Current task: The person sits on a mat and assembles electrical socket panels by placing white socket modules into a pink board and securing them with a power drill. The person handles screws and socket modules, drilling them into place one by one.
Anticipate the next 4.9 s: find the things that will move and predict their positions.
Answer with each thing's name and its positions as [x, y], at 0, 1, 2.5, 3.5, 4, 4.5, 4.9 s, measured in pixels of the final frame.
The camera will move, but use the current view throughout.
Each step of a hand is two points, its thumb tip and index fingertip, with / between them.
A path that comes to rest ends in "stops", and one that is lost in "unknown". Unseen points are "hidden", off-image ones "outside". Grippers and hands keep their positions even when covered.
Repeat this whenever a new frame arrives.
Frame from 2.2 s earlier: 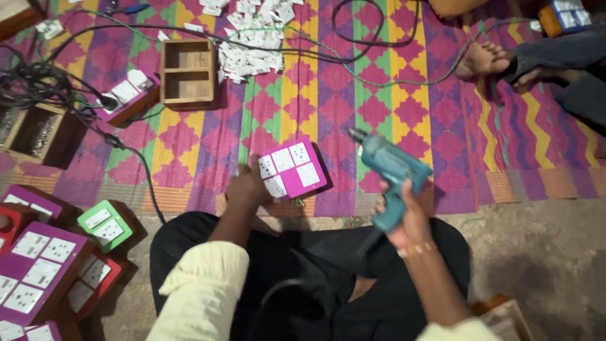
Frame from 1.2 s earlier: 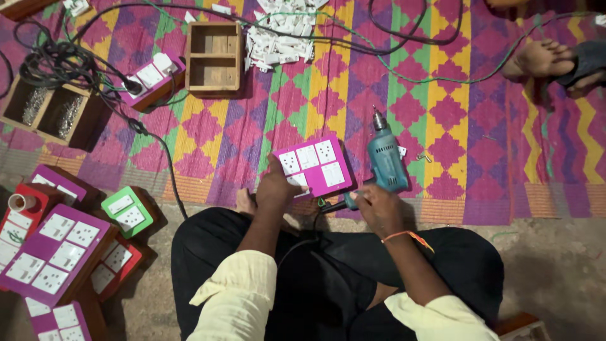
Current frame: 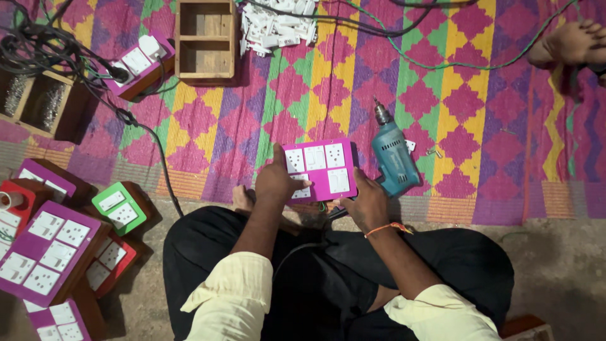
left hand: [310, 187]/[271, 143] [309, 187]/[272, 144] [311, 188]/[272, 145] [311, 188]/[286, 142] [324, 189]/[283, 143] [324, 196]/[287, 143] [315, 196]/[285, 147]
right hand: [341, 200]/[357, 166] [343, 201]/[357, 166] [346, 201]/[359, 168] [346, 203]/[360, 168] [347, 200]/[359, 167] [345, 208]/[357, 174] [403, 223]/[418, 204]

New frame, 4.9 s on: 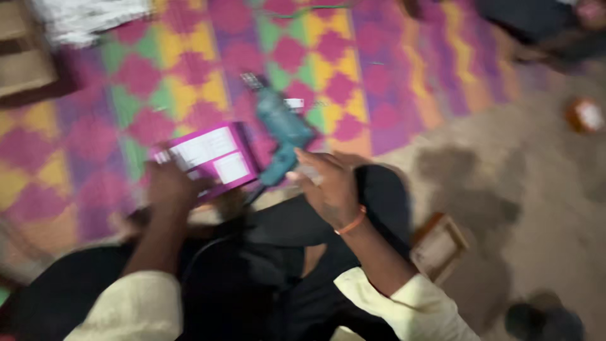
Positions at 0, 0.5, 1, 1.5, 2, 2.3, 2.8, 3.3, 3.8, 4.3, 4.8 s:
right hand: [298, 177]/[305, 153] [432, 257]/[438, 249] [408, 254]/[413, 255] [466, 271]/[461, 263] [491, 259]/[482, 250] [397, 212]/[406, 209] [242, 175]/[243, 172] [235, 179]/[233, 179] [229, 178]/[235, 178] [228, 176]/[235, 170] [230, 180]/[240, 177]

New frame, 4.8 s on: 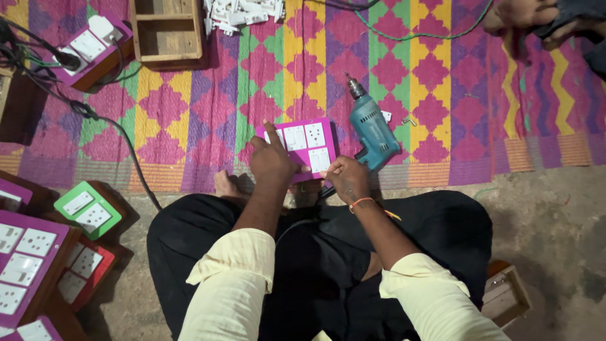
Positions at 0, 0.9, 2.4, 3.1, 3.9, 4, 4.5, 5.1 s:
right hand: [319, 173]/[328, 173] [354, 154]/[350, 145] [345, 145]/[337, 137] [344, 145]/[339, 142] [324, 117]/[324, 114] [322, 115]/[323, 112] [313, 117]/[314, 115] [308, 122]/[312, 117]

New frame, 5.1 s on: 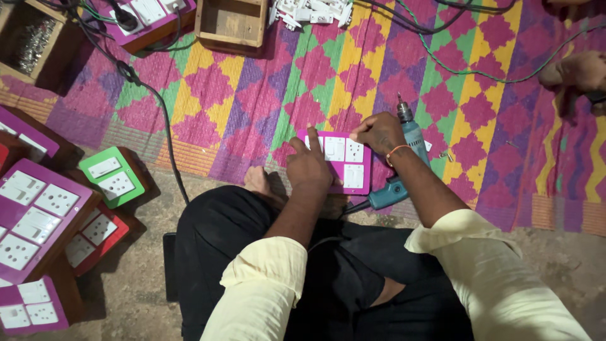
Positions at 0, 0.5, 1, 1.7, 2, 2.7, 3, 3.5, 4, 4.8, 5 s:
left hand: [340, 182]/[305, 126] [324, 165]/[306, 121] [337, 183]/[306, 127] [329, 172]/[308, 127] [337, 180]/[311, 126] [341, 175]/[298, 126] [340, 177]/[296, 132] [333, 169]/[293, 133] [334, 171]/[292, 134] [335, 171]/[293, 133] [329, 165]/[291, 132]
right hand: [350, 138]/[354, 133] [347, 136]/[350, 132] [351, 133]/[352, 133] [385, 129]/[379, 133] [387, 205]/[380, 196] [371, 197]/[374, 207] [365, 200]/[362, 201] [349, 149]/[349, 149] [323, 128]/[323, 126] [311, 127]/[319, 123] [310, 130]/[320, 125]

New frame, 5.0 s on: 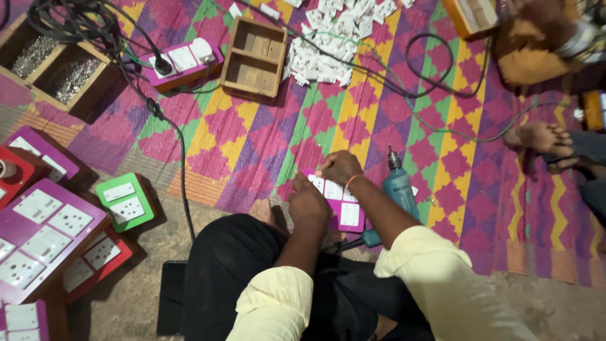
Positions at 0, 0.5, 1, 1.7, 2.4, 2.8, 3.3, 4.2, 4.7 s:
left hand: [327, 206]/[294, 174] [332, 209]/[294, 172] [339, 211]/[299, 171] [339, 204]/[298, 169] [334, 212]/[297, 172] [336, 214]/[299, 177] [333, 212]/[296, 176] [322, 204]/[304, 186] [318, 206]/[300, 184]
right hand: [312, 173]/[320, 169] [362, 195]/[360, 185] [383, 238]/[378, 227] [377, 243]/[373, 233] outside outside outside outside [430, 284]/[425, 273]

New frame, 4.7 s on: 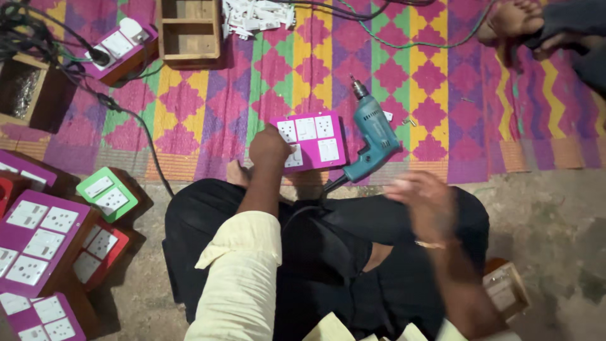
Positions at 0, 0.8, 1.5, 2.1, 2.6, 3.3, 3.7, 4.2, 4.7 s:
teal power drill: [376, 131] [376, 131] [376, 131] [376, 131] [376, 131] [373, 127] [381, 123] [406, 105] [397, 157]
left hand: [294, 150]/[272, 133] [271, 126]/[269, 131] [289, 145]/[268, 132] [277, 133]/[269, 131] [286, 143]/[268, 132] [290, 147]/[269, 133] [292, 146]/[269, 132] [291, 146]/[271, 133] [285, 139]/[268, 131]
right hand: [410, 187]/[405, 179] [295, 158]/[300, 165] [307, 167]/[299, 161] [304, 167]/[294, 163] [302, 160]/[298, 153] [352, 150]/[358, 157] [378, 137]/[370, 130] [419, 124]/[392, 121] [413, 177]/[422, 183]

